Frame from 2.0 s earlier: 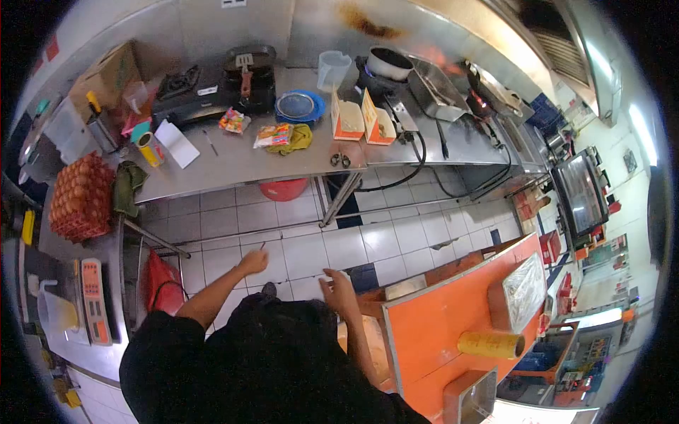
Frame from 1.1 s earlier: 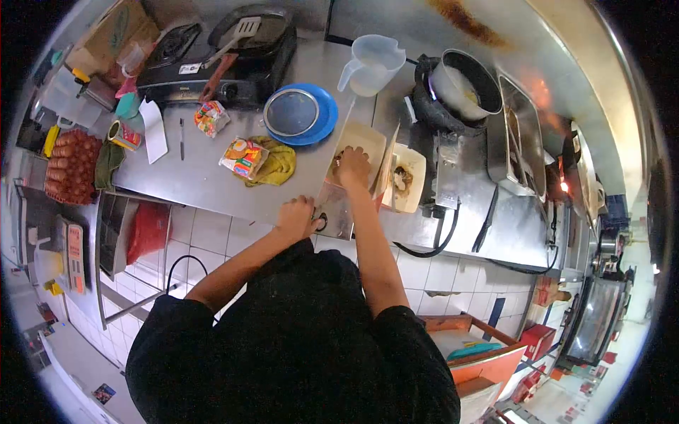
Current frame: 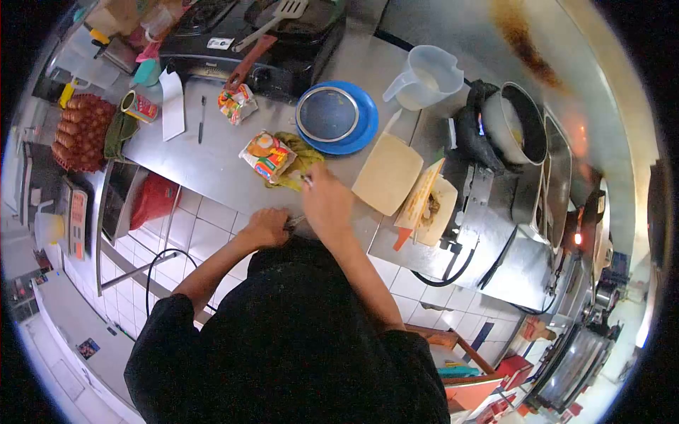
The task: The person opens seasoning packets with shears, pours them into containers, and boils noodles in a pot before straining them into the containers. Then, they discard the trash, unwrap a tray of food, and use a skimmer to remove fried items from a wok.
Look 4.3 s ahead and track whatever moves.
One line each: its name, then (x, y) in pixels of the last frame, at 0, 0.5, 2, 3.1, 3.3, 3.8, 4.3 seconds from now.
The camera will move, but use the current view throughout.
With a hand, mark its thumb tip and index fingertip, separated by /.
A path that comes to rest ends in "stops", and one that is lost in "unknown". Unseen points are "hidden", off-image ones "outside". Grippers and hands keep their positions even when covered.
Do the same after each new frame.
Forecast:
black-handled scissors: (292, 224) (290, 215) (436, 169) (420, 181) (396, 163) (392, 162) (397, 166)
silver foil seasoning packet: (308, 181) hidden (409, 197) (398, 190) (394, 181) (397, 177) (397, 175)
clear sauce and oil sachet: (353, 195) (333, 200) stops
left hand: (284, 229)/(279, 217) (287, 224)/(281, 222) (402, 177)/(409, 162) (393, 180)/(393, 170) (379, 168)/(366, 153) (373, 162)/(351, 145) (379, 165)/(357, 145)
right hand: (308, 180)/(315, 173) (359, 197)/(362, 204) (424, 183)/(425, 182) (391, 177)/(390, 169) (394, 178)/(399, 172) (402, 176)/(404, 164) (399, 174)/(400, 161)

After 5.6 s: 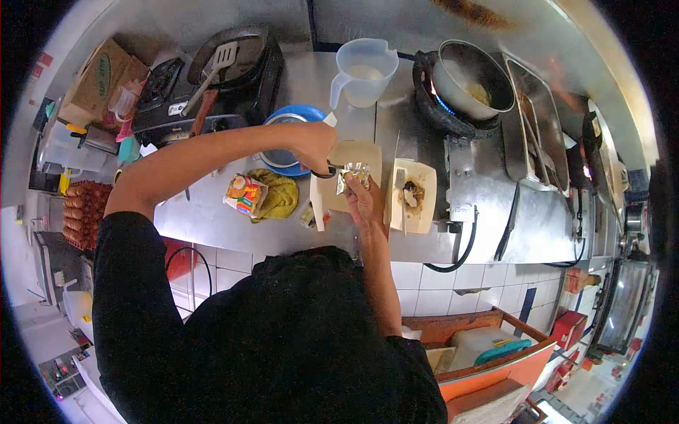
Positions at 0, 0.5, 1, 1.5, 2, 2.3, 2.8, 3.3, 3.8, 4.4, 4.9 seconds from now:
black-handled scissors: (332, 169) (336, 171) (341, 172) (294, 167) (298, 223) (292, 221) stops
left hand: (327, 172)/(306, 161) (328, 171)/(312, 162) (334, 172)/(319, 164) (285, 174)/(281, 155) (295, 219)/(288, 211) (297, 191)/(291, 187) (356, 167)/(352, 164) (349, 158)/(353, 154) (352, 173)/(357, 163) (355, 165)/(357, 159) (353, 166)/(355, 160)
right hand: (349, 173)/(353, 159) (349, 173)/(352, 160) (349, 173)/(350, 162) (355, 173)/(354, 166) (354, 171)/(353, 165) (365, 168)/(360, 166) (371, 169)/(364, 172) (359, 176)/(363, 174) (356, 175)/(366, 162) (356, 178)/(362, 176) (358, 176)/(364, 179)

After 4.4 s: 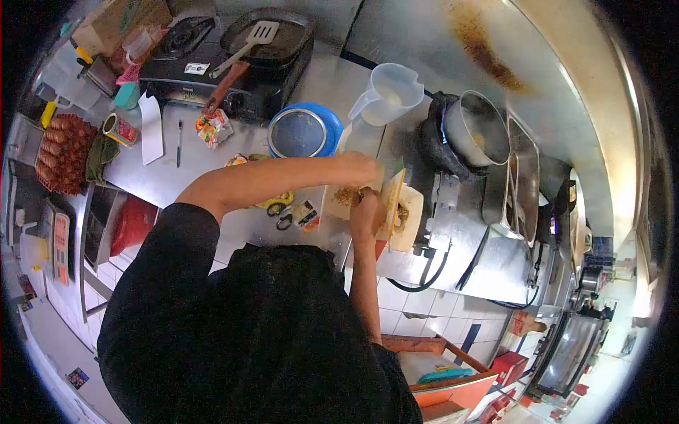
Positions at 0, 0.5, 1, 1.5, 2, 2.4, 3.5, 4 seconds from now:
silver foil seasoning packet: (359, 194) (359, 195) (368, 196) (267, 157) (218, 133) hidden hidden hidden
clear sauce and oil sachet: (307, 216) (307, 216) (307, 216) (307, 216) (307, 216) (307, 216) (300, 224) (303, 240)
left hand: (360, 177)/(362, 172) (360, 178)/(362, 173) (343, 178)/(345, 171) (228, 140)/(223, 129) (201, 136)/(203, 129) (202, 140)/(206, 139) (268, 221)/(273, 214) (267, 218)/(265, 213)
right hand: (360, 189)/(364, 189) (362, 188)/(366, 192) (371, 196)/(362, 186) (265, 162)/(267, 159) (218, 133)/(220, 126) (226, 130)/(229, 128) (290, 229)/(304, 225) (297, 250)/(299, 246)

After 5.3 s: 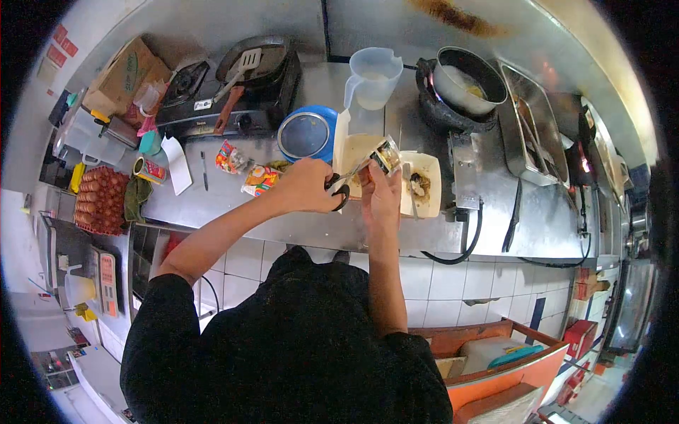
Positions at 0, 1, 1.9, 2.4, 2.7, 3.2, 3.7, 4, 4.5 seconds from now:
black-handled scissors: (342, 183) (349, 174) (354, 166) (354, 163) (355, 164) (361, 163) (363, 162) (365, 161) (369, 156)
left hand: (337, 192)/(319, 186) (344, 182)/(328, 177) (349, 175)/(333, 170) (350, 171)/(329, 173) (344, 171)/(328, 170) (353, 170)/(334, 168) (356, 171)/(336, 166) (358, 169)/(337, 167) (361, 166)/(344, 167)

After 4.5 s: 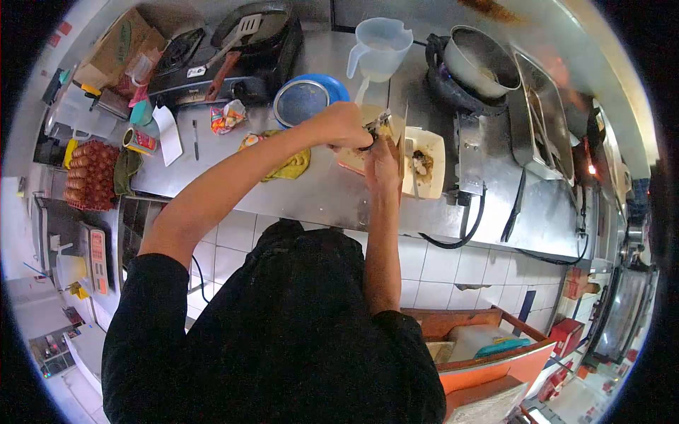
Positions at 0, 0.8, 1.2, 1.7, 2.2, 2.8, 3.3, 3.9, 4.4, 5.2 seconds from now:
black-handled scissors: (371, 128) (375, 127) (373, 141) (369, 148) (368, 155) (363, 153) (366, 157) (368, 167) (234, 176) (224, 179)
clear sauce and oil sachet: (382, 127) (385, 130) (394, 138) (385, 143) (378, 141) (373, 138) (374, 142) (377, 137) (380, 133) (234, 106)
left hand: (363, 139)/(344, 138) (366, 135)/(349, 139) (364, 144)/(351, 142) (364, 148)/(356, 148) (364, 152)/(353, 155) (359, 150)/(349, 155) (358, 155)/(351, 160) (362, 160)/(352, 162) (237, 182)/(223, 187) (204, 126)/(198, 120)
right hand: (383, 130)/(376, 121) (378, 132)/(378, 119) (387, 138)/(392, 133) (384, 137)/(385, 143) (382, 147)/(386, 137) (385, 147)/(380, 140) (383, 145)/(380, 145) (382, 150)/(382, 147) (380, 136)/(377, 133) (234, 101)/(240, 100)

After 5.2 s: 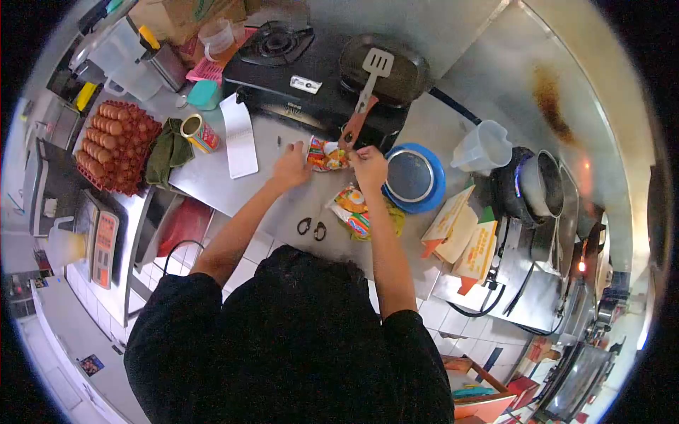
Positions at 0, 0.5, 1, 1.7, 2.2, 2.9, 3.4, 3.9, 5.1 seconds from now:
round metal mesh strainer: (408, 176) (408, 176) (409, 176) (521, 159) (536, 181) (547, 199) (538, 188) (551, 178) (537, 192)
metal fork: hidden hidden (485, 271) (496, 266) (498, 265) (504, 264) (504, 264) (507, 267) (507, 273)
left hand: (307, 160)/(299, 148) (344, 160)/(341, 148) (395, 177)/(386, 161) (511, 155)/(509, 152) (565, 172)/(564, 166) (554, 188)/(553, 186) (539, 175)/(535, 173) (553, 166)/(549, 165) (540, 176)/(538, 178)
right hand: (355, 151)/(359, 151) (375, 167)/(377, 161) (492, 274)/(491, 275) (498, 282)/(499, 285) (497, 286)/(498, 289) (504, 287)/(503, 292) stops

